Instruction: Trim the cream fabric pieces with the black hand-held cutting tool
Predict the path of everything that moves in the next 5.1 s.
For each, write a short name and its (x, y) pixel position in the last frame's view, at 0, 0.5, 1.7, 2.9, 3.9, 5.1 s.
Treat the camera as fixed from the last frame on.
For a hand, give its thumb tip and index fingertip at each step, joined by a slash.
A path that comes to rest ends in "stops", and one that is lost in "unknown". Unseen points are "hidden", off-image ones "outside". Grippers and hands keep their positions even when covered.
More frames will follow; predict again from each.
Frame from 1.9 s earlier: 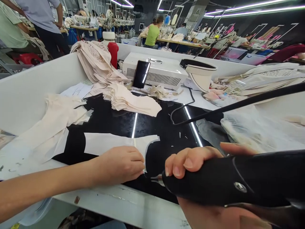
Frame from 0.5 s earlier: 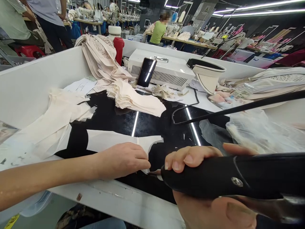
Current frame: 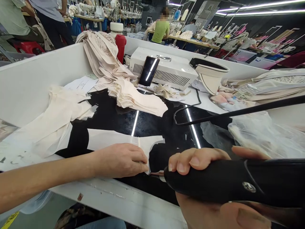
black hand-held cutting tool: (257, 183) (270, 185) (286, 176) (275, 172) outside (300, 147)
cream fabric piece: (124, 141) (125, 141) (124, 142) (124, 142) (121, 153) (116, 152)
left hand: (145, 168)/(147, 171) (145, 168)/(148, 172) (145, 169)/(148, 172) (146, 170)/(147, 172) (148, 171)/(153, 174) (147, 167)/(156, 159)
right hand: (236, 204)/(244, 150) (235, 196)/(241, 150) (226, 177)/(237, 145) (216, 170)/(226, 143) (251, 150)/(255, 135) (235, 147)/(236, 136)

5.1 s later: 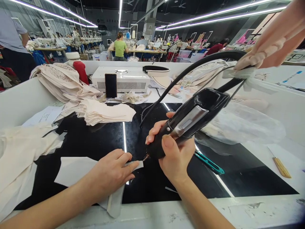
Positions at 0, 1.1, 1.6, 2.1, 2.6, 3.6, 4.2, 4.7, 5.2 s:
black hand-held cutting tool: (190, 120) (193, 125) (201, 127) (203, 129) (202, 124) (193, 120) (190, 130) (196, 126) (196, 127)
left hand: (132, 174)/(137, 163) (132, 174)/(138, 164) (128, 175)/(133, 173) (126, 176)/(136, 174) (126, 176)/(135, 172) (127, 175)/(136, 171) (126, 175)/(136, 171) (125, 174)/(135, 170) (118, 172)/(131, 166)
right hand: (161, 133)/(167, 122) (163, 138)/(169, 123) (166, 143)/(173, 123) (166, 144)/(174, 123) (167, 138)/(174, 120) (161, 135)/(170, 117) (159, 147)/(166, 124) (165, 141)/(171, 122) (160, 145)/(168, 125)

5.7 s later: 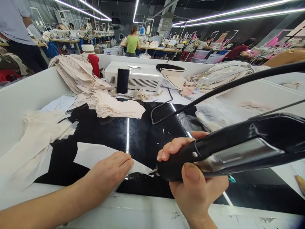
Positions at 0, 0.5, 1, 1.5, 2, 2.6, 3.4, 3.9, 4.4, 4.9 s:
black hand-held cutting tool: (231, 149) (230, 149) (235, 141) (216, 137) (207, 135) (208, 142) (187, 128) (191, 121) (212, 160) (205, 161)
cream fabric piece: (112, 158) (113, 155) (112, 159) (114, 163) (115, 164) (116, 163) (115, 162) (114, 167) (107, 165) (106, 166)
left hand: (119, 168)/(131, 168) (130, 171)/(135, 164) (142, 199)/(142, 170) (147, 207)/(144, 175) (143, 205)/(141, 176) (137, 205)/(137, 176) (136, 207)/(137, 176) (116, 177)/(126, 176) (112, 170)/(119, 167) (114, 172)/(120, 167)
right hand: (184, 157)/(194, 135) (183, 160)/(192, 136) (187, 151)/(195, 130) (176, 147)/(182, 128) (167, 146)/(175, 128) (169, 156)/(177, 132) (153, 141)/(164, 123) (156, 135)/(165, 120) (186, 170)/(187, 140) (175, 175)/(179, 143)

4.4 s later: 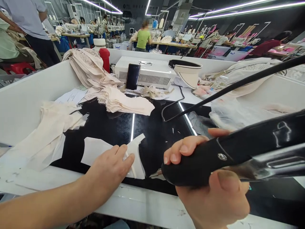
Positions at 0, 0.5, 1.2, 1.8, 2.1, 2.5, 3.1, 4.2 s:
black hand-held cutting tool: (248, 153) (238, 153) (238, 153) (238, 156) (237, 156) (236, 153) (235, 147) (234, 149)
cream fabric piece: (116, 156) (115, 157) (115, 160) (116, 157) (116, 157) (116, 157) (117, 159) (119, 167)
left hand: (121, 161)/(128, 159) (122, 163)/(128, 159) (144, 185)/(147, 186) (138, 179)/(142, 174) (136, 178)/(143, 173) (135, 179)/(142, 174) (136, 181)/(146, 176) (140, 189)/(140, 174)
right hand: (216, 160)/(212, 133) (201, 164)/(202, 136) (201, 164)/(203, 136) (201, 166)/(203, 136) (202, 166)/(204, 137) (201, 164)/(202, 135) (196, 157)/(201, 130) (196, 161)/(200, 131)

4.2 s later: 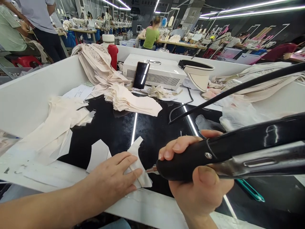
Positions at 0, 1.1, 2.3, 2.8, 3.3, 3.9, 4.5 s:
black hand-held cutting tool: (238, 151) (213, 133) (222, 139) (215, 134) (210, 124) (209, 117) (199, 115)
cream fabric piece: (122, 162) (123, 161) (128, 175) (129, 176) (129, 177) stops
left hand: (141, 184)/(142, 170) (140, 186)/(143, 170) (130, 169)/(139, 164) (130, 173)/(138, 165) stops
right hand: (200, 160)/(205, 133) (179, 135)/(189, 120) (183, 147)/(191, 125) (180, 139)/(190, 122) (174, 131)/(184, 117) (169, 124)/(182, 112) (162, 120)/(172, 113)

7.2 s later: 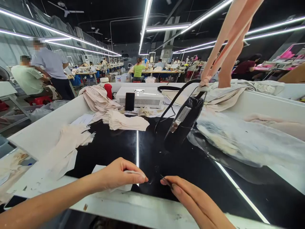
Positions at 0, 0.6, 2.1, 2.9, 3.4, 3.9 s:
cream fabric piece: (117, 178) (117, 180) (116, 183) (117, 181) (126, 181) (121, 158)
teal thread snips: hidden (147, 185) (142, 188) (171, 184) (188, 174) hidden
left hand: (147, 180)/(147, 181) (145, 188)/(144, 191) (144, 197)/(135, 204) (142, 186)/(142, 191) (143, 173)/(140, 174) (120, 138)/(118, 143)

